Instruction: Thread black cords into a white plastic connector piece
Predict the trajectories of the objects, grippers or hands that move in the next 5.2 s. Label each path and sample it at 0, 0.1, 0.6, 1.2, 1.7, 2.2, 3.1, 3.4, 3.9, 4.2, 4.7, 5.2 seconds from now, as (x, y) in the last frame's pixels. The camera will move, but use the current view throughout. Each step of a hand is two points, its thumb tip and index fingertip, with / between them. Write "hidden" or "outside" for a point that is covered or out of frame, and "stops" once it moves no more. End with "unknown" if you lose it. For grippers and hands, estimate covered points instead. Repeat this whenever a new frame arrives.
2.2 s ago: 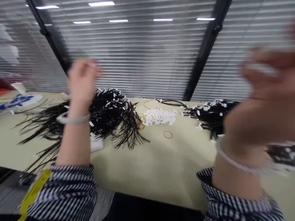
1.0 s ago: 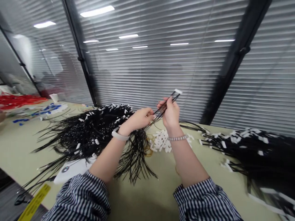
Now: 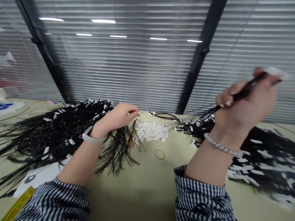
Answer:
black cord bundle with white end connector: (221, 106) (208, 106) (199, 109) (168, 127) (162, 128) (168, 169) (170, 179) (165, 180) (161, 181) (162, 180) (160, 181) (164, 183)
white plastic connector piece: hidden hidden hidden hidden hidden hidden (150, 155) (150, 165) (152, 168) (154, 168) (149, 173) (149, 173)
left hand: (139, 113)/(136, 119) (144, 118)/(141, 124) (133, 134)/(132, 132) (137, 108)/(142, 114) (143, 117)/(140, 121) (144, 156)/(144, 162) (150, 171)/(150, 171) (150, 174)/(150, 174) (150, 179)/(150, 178) (149, 180)/(150, 177) (151, 180)/(151, 181) (149, 178)/(148, 180)
right hand: (279, 73)/(253, 74) (228, 74)/(215, 78) (196, 86)/(194, 87) (151, 117)/(147, 99) (150, 125)/(141, 106) (171, 165)/(167, 157) (150, 157)/(149, 149) (149, 167)/(146, 164) (156, 169)/(149, 159) (154, 170)/(152, 166) (151, 174)/(147, 170) (153, 172)/(150, 173)

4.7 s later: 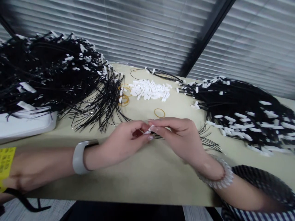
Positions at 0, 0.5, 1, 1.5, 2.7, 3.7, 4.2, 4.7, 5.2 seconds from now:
black cord bundle with white end connector: (163, 138) (170, 138) (184, 159) (184, 159) (188, 148) (176, 143) (176, 146) (173, 151) (174, 140)
white plastic connector piece: (151, 128) (150, 129) (149, 142) (149, 142) (149, 125) (147, 121) (147, 123) (148, 130) (144, 120)
left hand: (152, 136)/(152, 137) (150, 134)/(148, 136) (145, 141)/(150, 143) (146, 142)/(150, 144) (153, 131)/(146, 135) (152, 129)/(149, 132) (153, 130)/(148, 135) (156, 138)/(149, 142) (152, 127)/(148, 130)
right hand: (154, 129)/(149, 124) (158, 127)/(153, 128) (158, 140)/(162, 149) (160, 141)/(159, 147) (193, 108)/(188, 111) (170, 121)/(166, 122) (169, 123)/(164, 122) (163, 128)/(156, 127) (171, 128)/(175, 136)

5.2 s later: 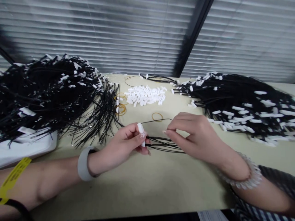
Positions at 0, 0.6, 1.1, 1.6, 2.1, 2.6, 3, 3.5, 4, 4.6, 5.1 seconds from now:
black cord bundle with white end connector: (171, 145) (169, 146) (178, 146) (175, 148) (173, 149) (173, 150) (171, 153) (171, 156) (182, 149) (168, 142) (169, 144)
white plastic connector piece: (141, 128) (141, 128) (141, 127) (143, 130) (143, 132) (145, 135) (145, 136) (146, 137) (142, 131) (139, 127) (140, 129)
left hand: (148, 135)/(146, 138) (149, 136)/(146, 140) (148, 134)/(145, 140) (150, 138)/(145, 144) (150, 138)/(145, 145) (151, 142)/(146, 148) (152, 143)/(146, 149) (152, 144)/(147, 151) (149, 140)/(148, 142) (147, 134)/(145, 137) (147, 136)/(145, 138)
right hand: (167, 133)/(172, 141) (163, 133)/(165, 137) (227, 91)/(228, 79) (169, 125)/(171, 131) (167, 129)/(172, 139) (169, 127)/(174, 134) (165, 133)/(164, 136) (164, 132)/(163, 135) (196, 115)/(206, 111) (168, 141)/(163, 142) (163, 144)/(156, 147)

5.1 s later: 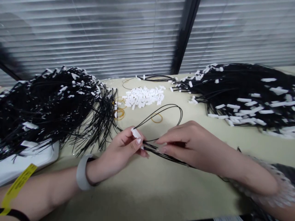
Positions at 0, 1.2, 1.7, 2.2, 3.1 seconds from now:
black cord bundle with white end connector: (167, 147) (168, 149) (172, 148) (179, 150) (173, 155)
left hand: (144, 140)/(143, 143) (144, 142)/(145, 146) (144, 139)/(143, 141) (145, 139)/(144, 143) (146, 144)/(146, 149)
right hand: (160, 147)/(154, 151) (160, 148)/(159, 159) (175, 128)/(175, 133) (243, 85)/(237, 70) (171, 127)/(174, 136)

